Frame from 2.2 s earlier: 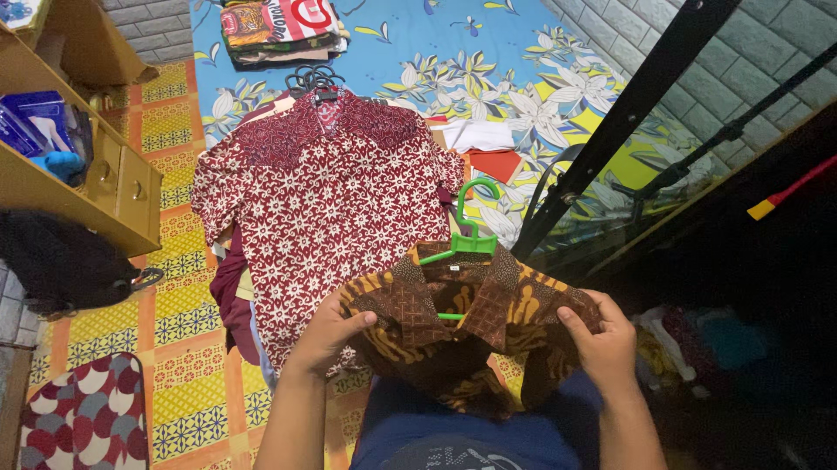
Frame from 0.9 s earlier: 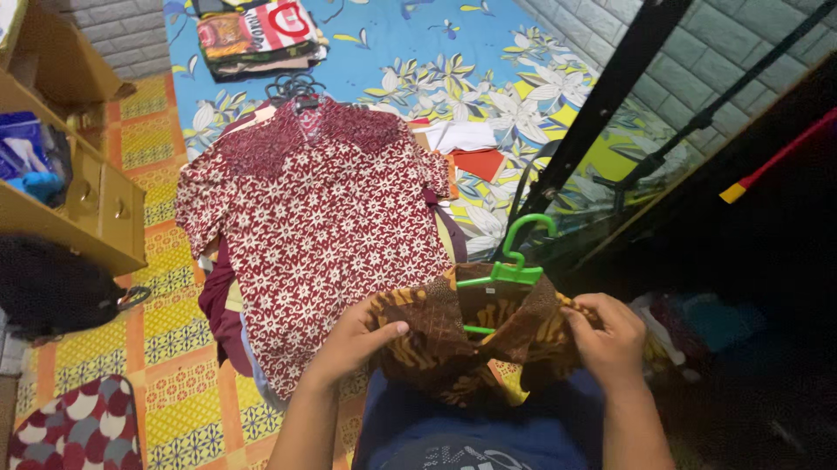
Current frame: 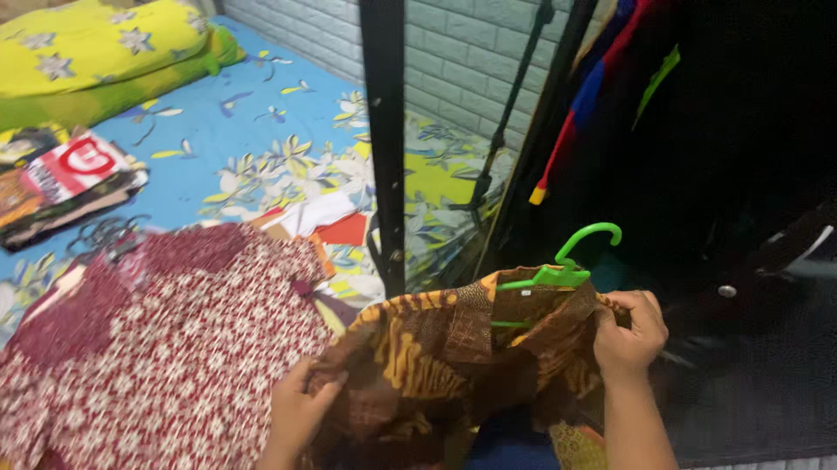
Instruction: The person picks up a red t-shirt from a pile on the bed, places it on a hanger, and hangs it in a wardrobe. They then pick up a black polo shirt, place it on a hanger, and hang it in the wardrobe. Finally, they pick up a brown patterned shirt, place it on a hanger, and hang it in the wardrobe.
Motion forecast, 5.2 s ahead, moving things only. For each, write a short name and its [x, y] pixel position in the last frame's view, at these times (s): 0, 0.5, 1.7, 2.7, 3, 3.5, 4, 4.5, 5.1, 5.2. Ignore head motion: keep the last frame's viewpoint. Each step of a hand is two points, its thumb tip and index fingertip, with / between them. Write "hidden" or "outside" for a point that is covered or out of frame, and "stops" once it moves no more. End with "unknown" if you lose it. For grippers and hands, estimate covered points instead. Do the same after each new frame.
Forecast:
brown patterned shirt on green hanger: [477, 366] [476, 256] [426, 115] hidden outside outside outside outside outside outside
left hand: [336, 381]/[333, 370] [350, 287]/[358, 243] [246, 124]/[266, 118] unknown
right hand: [591, 295]/[606, 299] [581, 183]/[585, 173] outside unknown

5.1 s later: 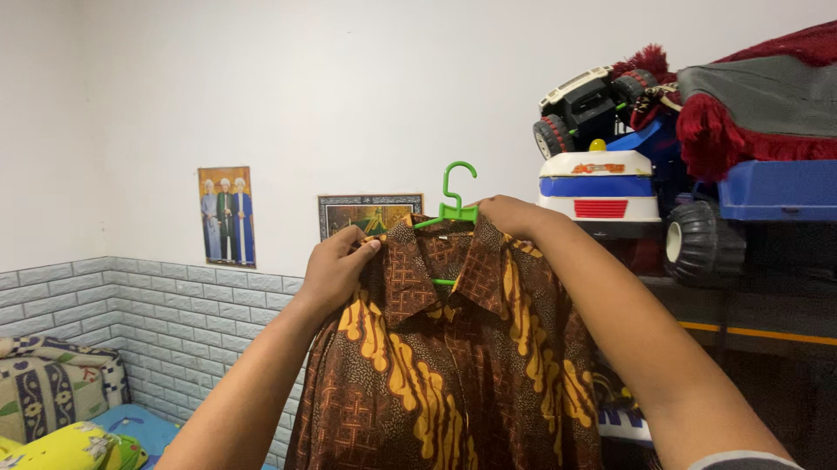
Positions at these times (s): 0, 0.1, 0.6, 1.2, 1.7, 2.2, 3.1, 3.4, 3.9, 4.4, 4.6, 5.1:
brown patterned shirt on green hanger: [445, 350] [445, 350] [446, 352] [447, 355] [447, 356] [446, 357] [445, 358] [441, 372] [457, 448] outside outside outside
left hand: [376, 243]/[367, 254] [377, 244]/[368, 254] [379, 245]/[369, 254] [379, 247]/[368, 257] [378, 248]/[371, 255] [378, 249]/[370, 258] [376, 246]/[365, 252] [354, 243]/[339, 253] [329, 311]/[328, 317] [438, 324]/[419, 264] [529, 348]/[517, 278] outside
right hand: [485, 207]/[483, 210] [483, 204]/[480, 210] [482, 208]/[460, 209] [462, 205]/[462, 217] [457, 203]/[456, 220] [465, 204]/[475, 214] [509, 217]/[501, 217] [517, 240]/[518, 239] [528, 272]/[564, 260] [799, 275]/outside outside unknown

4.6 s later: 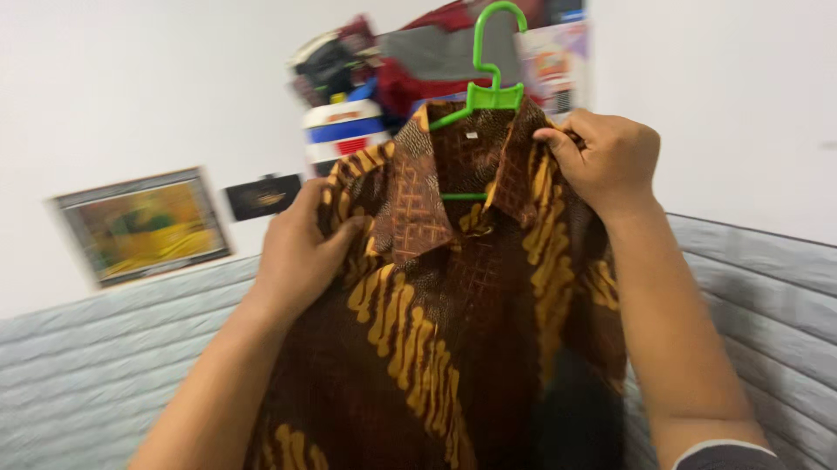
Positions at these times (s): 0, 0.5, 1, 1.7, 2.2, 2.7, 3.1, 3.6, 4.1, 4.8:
brown patterned shirt on green hanger: [458, 294] [576, 297] [622, 372] [525, 366] [405, 448] outside outside outside outside outside
left hand: [359, 220]/[339, 187] [512, 273]/[507, 239] [541, 322]/[526, 315] [427, 307]/[417, 300] [336, 460]/[326, 454] outside outside outside outside outside
right hand: [532, 131]/[563, 139] [709, 152]/[752, 168] [790, 308]/[817, 334] [672, 321]/[677, 340] [450, 348]/[463, 359] [343, 461]/[363, 450] outside outside outside outside/[447, 464]

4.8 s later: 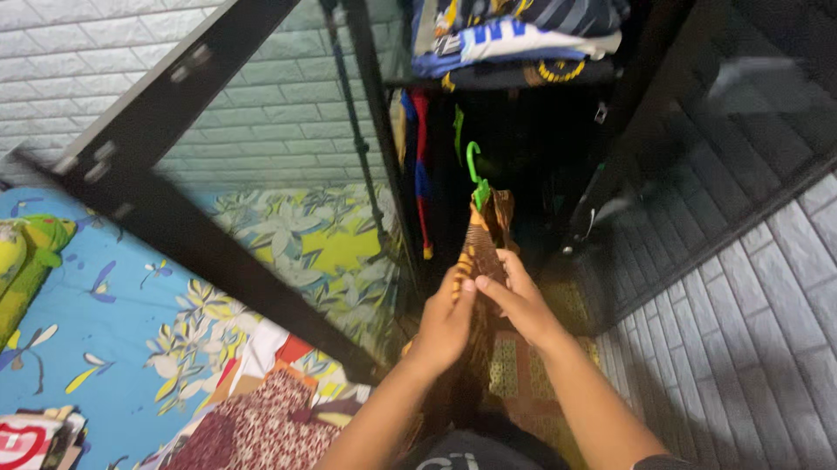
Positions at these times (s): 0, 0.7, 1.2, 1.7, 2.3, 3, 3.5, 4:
brown patterned shirt on green hanger: [479, 281] [499, 203] [486, 216] [457, 229] [449, 201] [444, 211] [444, 211] hidden
left hand: [470, 283]/[472, 272] [517, 193]/[502, 160] [484, 190]/[473, 166] [452, 205]/[438, 185] [449, 211]/[438, 194] [451, 251]/[431, 224] [340, 400]/[308, 394] outside
right hand: [482, 280]/[482, 260] [499, 149]/[505, 136] [481, 133]/[490, 112] [422, 158]/[423, 108] [456, 219]/[461, 171] [492, 209]/[486, 170] [381, 304]/[356, 289] [323, 436]/[292, 438]

